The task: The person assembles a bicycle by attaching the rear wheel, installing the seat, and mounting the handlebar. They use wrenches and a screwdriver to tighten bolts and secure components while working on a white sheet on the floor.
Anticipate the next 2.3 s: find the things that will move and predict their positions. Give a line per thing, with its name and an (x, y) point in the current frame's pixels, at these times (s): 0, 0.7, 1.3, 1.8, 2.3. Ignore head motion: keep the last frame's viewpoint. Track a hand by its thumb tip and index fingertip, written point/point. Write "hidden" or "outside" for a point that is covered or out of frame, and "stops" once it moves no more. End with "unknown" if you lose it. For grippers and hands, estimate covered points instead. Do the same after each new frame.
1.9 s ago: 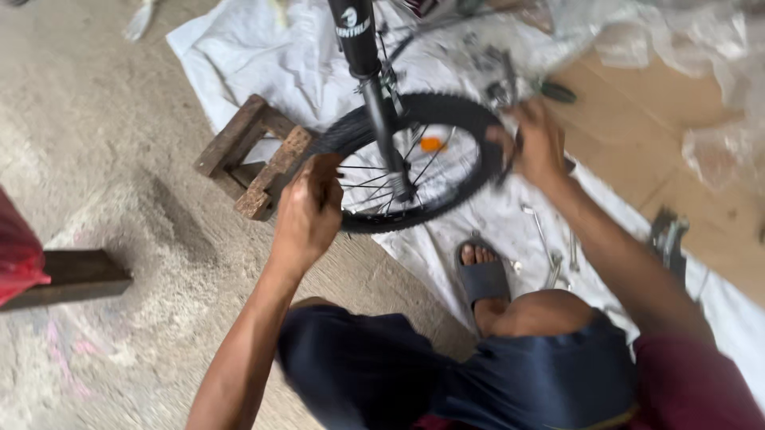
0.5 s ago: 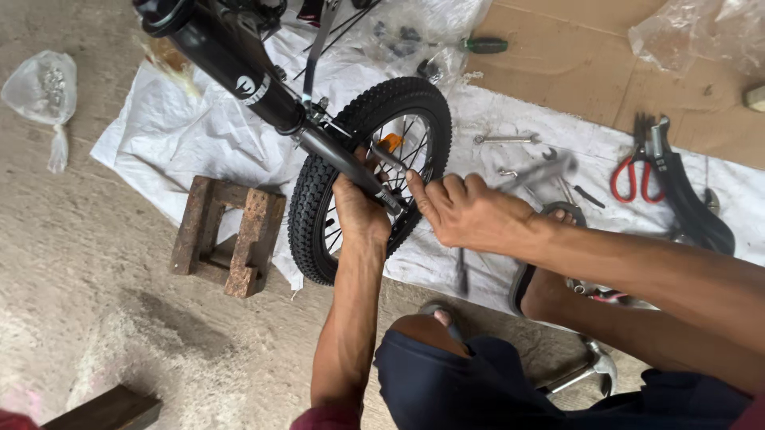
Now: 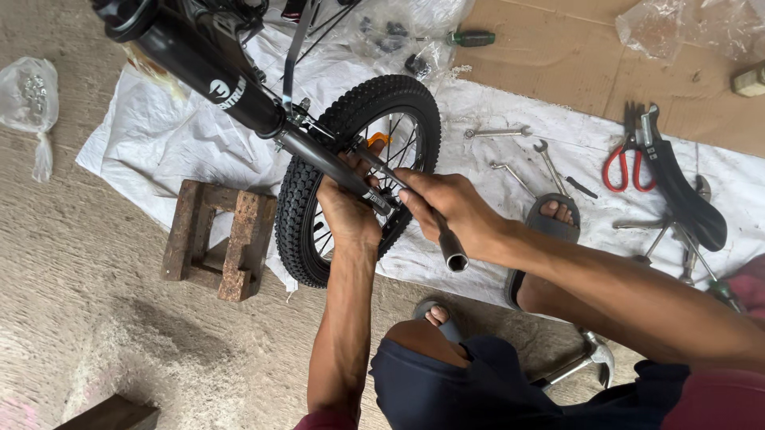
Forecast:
black children's bicycle: (245, 102) (234, 106) (235, 100) (235, 103) (228, 111)
Y-shaped socket wrench: (430, 209) (441, 196) (441, 204) (433, 206) (503, 165)
left hand: (337, 159)/(350, 156) (338, 155)/(346, 149) (341, 154)/(346, 150) (338, 156)/(346, 153) (320, 166)/(336, 163)
right hand: (405, 198)/(388, 178) (412, 185)/(397, 179) (422, 195)/(402, 167) (407, 199)/(396, 174) (487, 175)/(448, 143)

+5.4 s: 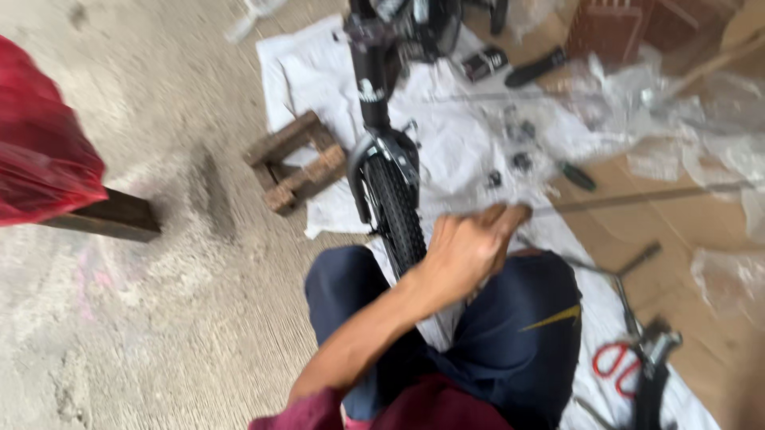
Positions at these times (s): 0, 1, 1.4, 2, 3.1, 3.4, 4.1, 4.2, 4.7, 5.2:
black children's bicycle: (377, 96) (377, 96) (377, 96) (399, 69) (414, 152) stops
thin black brake cable: (622, 199) (639, 184) (587, 204) (615, 167) stops
left hand: (513, 240)/(520, 219) (377, 269)/(371, 249) (278, 187)/(278, 168) outside/(383, 21) outside outside outside outside outside outside
right hand: (670, 212)/(686, 197) (506, 232)/(498, 215) (497, 249)/(487, 235) outside outside outside outside outside outside outside

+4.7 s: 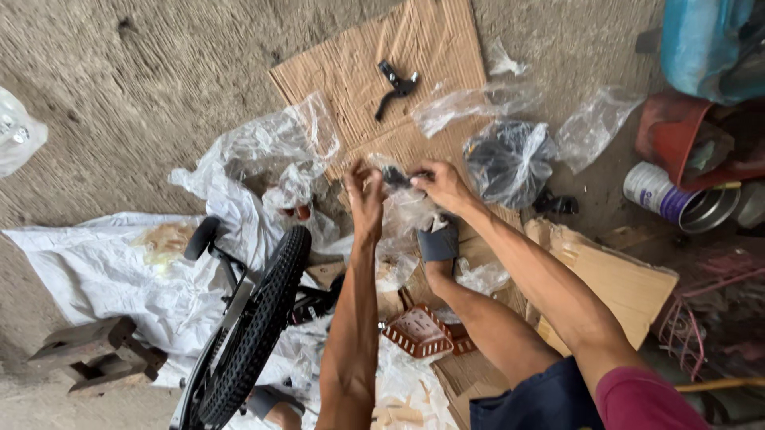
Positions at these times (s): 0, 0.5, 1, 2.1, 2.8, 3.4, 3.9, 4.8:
black brake lever: (397, 87) (397, 87) (397, 87) outside outside outside outside outside
black brake lever: (402, 178) (430, 198) (507, 176) outside outside outside outside outside
small clear plastic bag: (404, 203) (421, 213) (387, 204) (387, 204) (387, 204) hidden hidden hidden
left hand: (379, 162)/(361, 149) (409, 175)/(410, 180) (379, 153)/(382, 155) outside outside outside outside outside
right hand: (406, 177)/(406, 164) (440, 187)/(439, 177) (515, 154)/(502, 177) outside outside outside outside outside

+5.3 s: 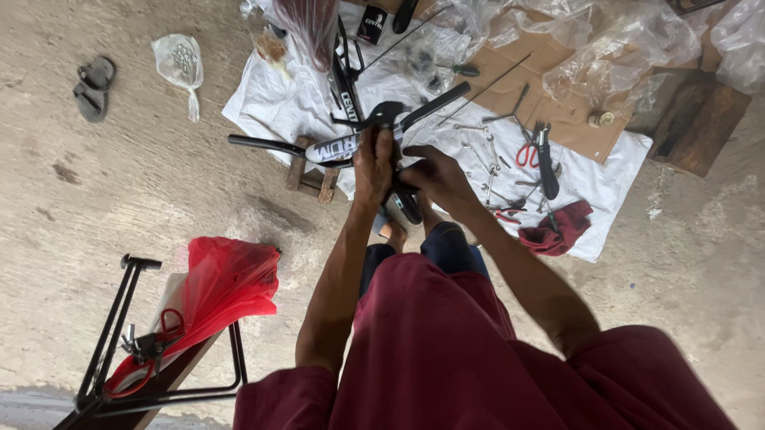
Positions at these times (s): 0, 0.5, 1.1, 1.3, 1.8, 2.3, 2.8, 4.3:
black brake lever: (368, 129) (327, 165) (329, 186) (321, 186) (264, 182) (234, 156) (258, 159) (288, 144)
black brake lever: (404, 167) (398, 166) (352, 171) (347, 171) (395, 138) (351, 107) (359, 112) (423, 119)
left hand: (380, 127)/(387, 130) (320, 162)/(333, 155) (345, 178)/(356, 168) (345, 183)/(351, 171) (271, 181)/(232, 189) (232, 142)/(205, 160) (276, 149)/(250, 153) (403, 135)/(398, 108)
right hand: (414, 172)/(407, 153) (405, 161)/(415, 139) (369, 173)/(356, 156) (356, 178)/(352, 164) (408, 136)/(406, 126) (350, 115)/(361, 105) (358, 120)/(370, 112) (439, 148)/(437, 135)

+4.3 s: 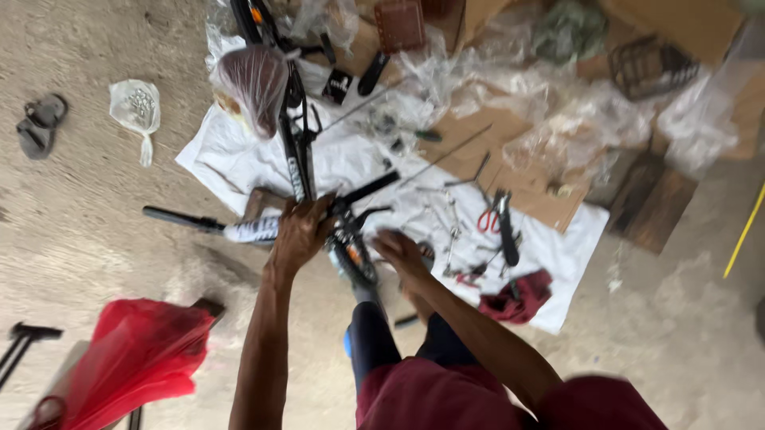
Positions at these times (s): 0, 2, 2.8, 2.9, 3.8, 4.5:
black children's bicycle: (296, 167) (300, 120) (280, 181) stops
brown handlebar grip: hidden outside (202, 74) (214, 95) (353, 270) outside
brown handlebar grip: hidden outside (248, 78) (257, 97) (352, 206) (249, 338)
long clear plastic wrapper: hidden outside (233, 11) (257, 35) (416, 196) (320, 384)
left hand: (337, 216)/(332, 189) (274, 106)/(244, 107) (220, 77)/(235, 77) (222, 100)/(235, 95) (355, 214)/(362, 193) (249, 340)/(271, 336)
right hand: (373, 233)/(375, 217) outside (250, 46)/(246, 60) (269, 51)/(261, 71) (453, 156)/(453, 151) (295, 392)/(291, 362)

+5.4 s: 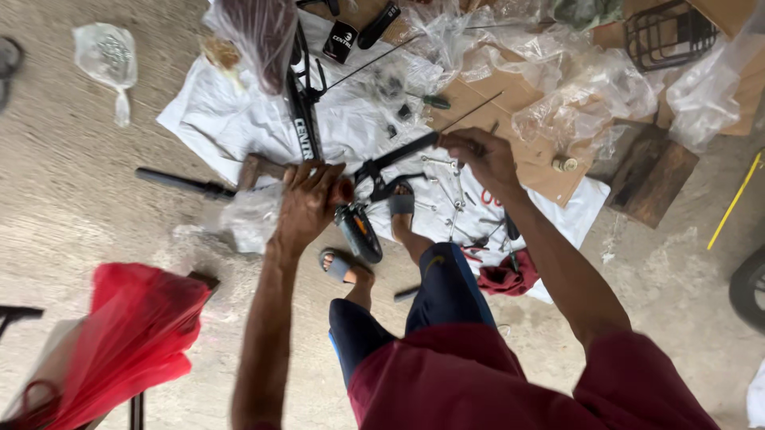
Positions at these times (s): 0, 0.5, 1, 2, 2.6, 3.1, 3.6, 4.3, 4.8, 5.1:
black children's bicycle: (304, 137) (305, 140) (305, 138) (298, 137) (232, 157) (219, 150) (234, 146) (234, 143) (254, 135) (304, 143)
brown handlebar grip: (457, 141) (459, 142) (449, 146) (417, 152) (422, 138) stops
brown handlebar grip: (338, 191) (345, 210) (346, 215) (348, 202) (117, 247) (146, 184) (149, 175) (144, 176) (173, 201) (199, 223)
long clear plastic wrapper: (245, 217) (245, 242) (253, 244) (263, 234) (233, 240) stops
left hand: (337, 181)/(341, 166) (348, 201)/(353, 184) (356, 212)/(355, 184) (349, 195)/(354, 179) (122, 245)/(119, 237) (130, 156)/(156, 168) (154, 148)/(157, 170) (107, 115)/(173, 160) (167, 152)/(194, 188) (223, 239)/(223, 208)
right hand: (453, 150)/(451, 137) (447, 155)/(436, 136) (437, 155)/(425, 137) (409, 106)/(395, 90) (233, 316)/(207, 305) (262, 205)/(255, 177) (269, 209)/(267, 189) (258, 211)/(270, 197) (277, 218)/(269, 205) (276, 229)/(263, 216)

